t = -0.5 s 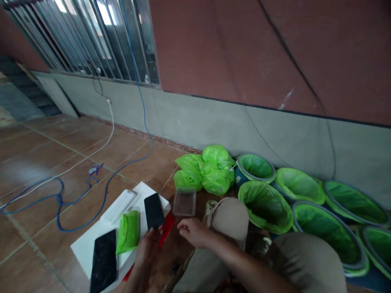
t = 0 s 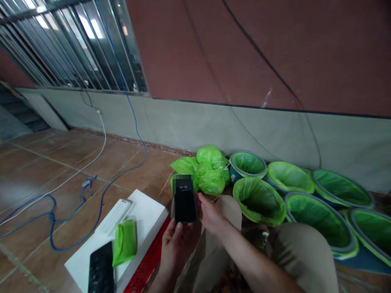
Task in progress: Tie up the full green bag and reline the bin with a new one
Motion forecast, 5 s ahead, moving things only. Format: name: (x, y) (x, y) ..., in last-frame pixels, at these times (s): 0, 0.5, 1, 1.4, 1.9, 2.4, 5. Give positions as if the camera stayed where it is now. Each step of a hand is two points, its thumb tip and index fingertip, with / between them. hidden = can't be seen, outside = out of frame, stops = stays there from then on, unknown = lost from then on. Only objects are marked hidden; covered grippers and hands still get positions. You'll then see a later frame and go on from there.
black smartphone: (185, 199) (227, 195) (244, 195) (247, 197) (246, 198) stops
left hand: (183, 223)/(183, 216) (207, 201)/(218, 199) (228, 199)/(237, 198) (231, 200)/(241, 200) (231, 200)/(236, 196) (234, 202)/(236, 196) (230, 203)/(238, 199)

